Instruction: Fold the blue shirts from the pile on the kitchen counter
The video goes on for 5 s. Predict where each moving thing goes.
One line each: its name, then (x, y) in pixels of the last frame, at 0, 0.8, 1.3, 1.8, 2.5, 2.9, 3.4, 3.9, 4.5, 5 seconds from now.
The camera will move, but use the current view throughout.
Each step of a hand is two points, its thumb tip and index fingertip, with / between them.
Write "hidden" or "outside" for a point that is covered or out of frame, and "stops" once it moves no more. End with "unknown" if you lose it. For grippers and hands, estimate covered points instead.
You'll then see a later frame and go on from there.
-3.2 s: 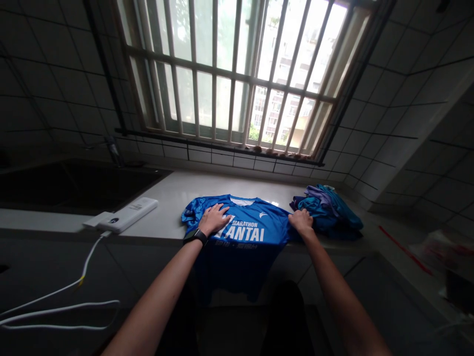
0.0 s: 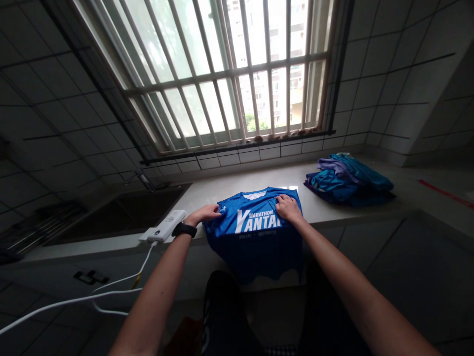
royal blue marathon T-shirt: (256, 227) (256, 227) (255, 228) (256, 227) (256, 227) (256, 227) (256, 228) (256, 229) (250, 202) (252, 209)
right hand: (277, 203)/(275, 199) (277, 203)/(275, 199) (277, 202)/(275, 197) (276, 202)/(275, 196) (277, 203)/(275, 196) (277, 202)/(276, 196) (277, 203)/(275, 197) (285, 199)/(284, 191) (277, 167)/(272, 165) (297, 213)/(299, 212)

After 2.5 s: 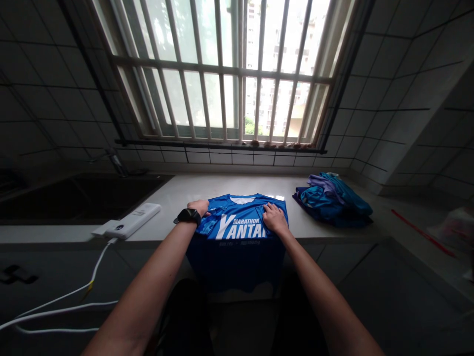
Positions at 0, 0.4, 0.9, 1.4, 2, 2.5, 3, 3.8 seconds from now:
royal blue marathon T-shirt: (238, 235) (239, 235) (238, 236) (238, 237) (237, 207) (239, 215) (238, 218) (234, 215)
left hand: (213, 216)/(209, 214) (213, 216)/(208, 214) (210, 217)/(207, 214) (214, 214)/(209, 206) (215, 169)/(216, 166) (192, 224)/(196, 219) (183, 227)/(194, 222) (221, 236)/(214, 227)
right hand: (264, 212)/(263, 205) (265, 211)/(265, 205) (265, 212)/(263, 206) (273, 210)/(273, 201) (270, 176)/(266, 173) (285, 226)/(287, 226) (294, 236)/(277, 231) (276, 203)/(272, 201)

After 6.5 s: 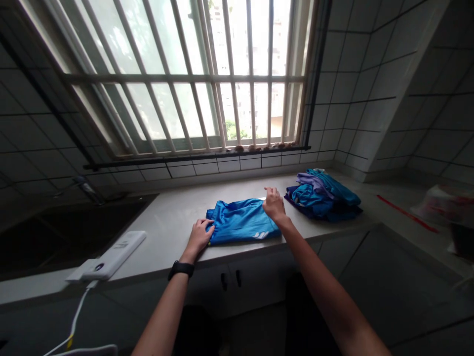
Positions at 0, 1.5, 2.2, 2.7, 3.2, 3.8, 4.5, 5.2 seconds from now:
royal blue marathon T-shirt: (241, 221) (240, 232) (240, 223) (231, 229) (192, 232) (170, 220) stops
left hand: (213, 225)/(215, 221) (224, 261)/(228, 243) (224, 208)/(224, 196) (234, 246)/(222, 227) unknown
right hand: (267, 199)/(264, 189) (259, 237)/(243, 228) (263, 214)/(261, 205) (252, 226)/(249, 222) (215, 217)/(209, 212) (238, 228)/(234, 226) (236, 223)/(236, 223) (236, 225)/(237, 229)

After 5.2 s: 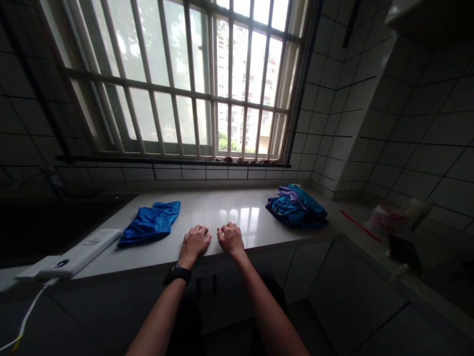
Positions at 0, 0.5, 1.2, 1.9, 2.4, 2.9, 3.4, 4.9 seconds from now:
turquoise T-shirt: (308, 200) (311, 200) (280, 162) (220, 228) stops
right hand: (218, 230)/(218, 234) (275, 192)/(277, 187) (284, 133)/(284, 137) (236, 219)/(235, 219) stops

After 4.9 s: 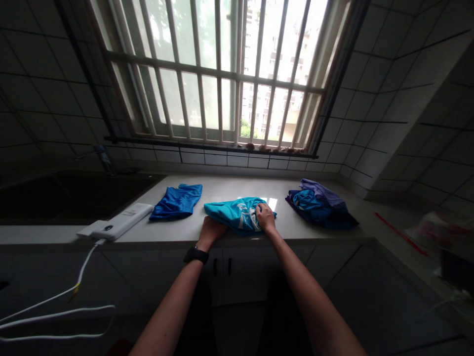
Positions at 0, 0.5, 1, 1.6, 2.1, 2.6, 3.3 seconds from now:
turquoise T-shirt: (237, 214) (234, 225) (261, 215) (237, 238) (255, 246) (215, 294) (230, 229)
right hand: (257, 207)/(253, 207) (250, 189)/(252, 194) (262, 149)/(265, 156) (268, 163)/(265, 173) (264, 178)/(259, 188) (249, 256)/(241, 245) (284, 188)/(283, 185)

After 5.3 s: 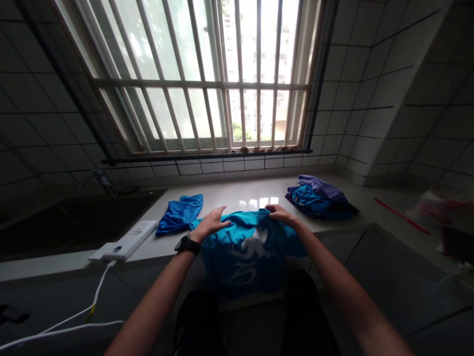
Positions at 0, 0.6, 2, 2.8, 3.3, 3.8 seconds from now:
turquoise T-shirt: (246, 249) (260, 248) (252, 230) (247, 241) (251, 239) (250, 238)
left hand: (231, 225)/(228, 210) (258, 227)/(261, 205) (207, 186)/(202, 190) unknown
right hand: (269, 218)/(265, 215) (272, 199)/(265, 192) (285, 179)/(284, 180) (265, 214)/(264, 207) (268, 205)/(264, 200) (301, 225)/(308, 222)

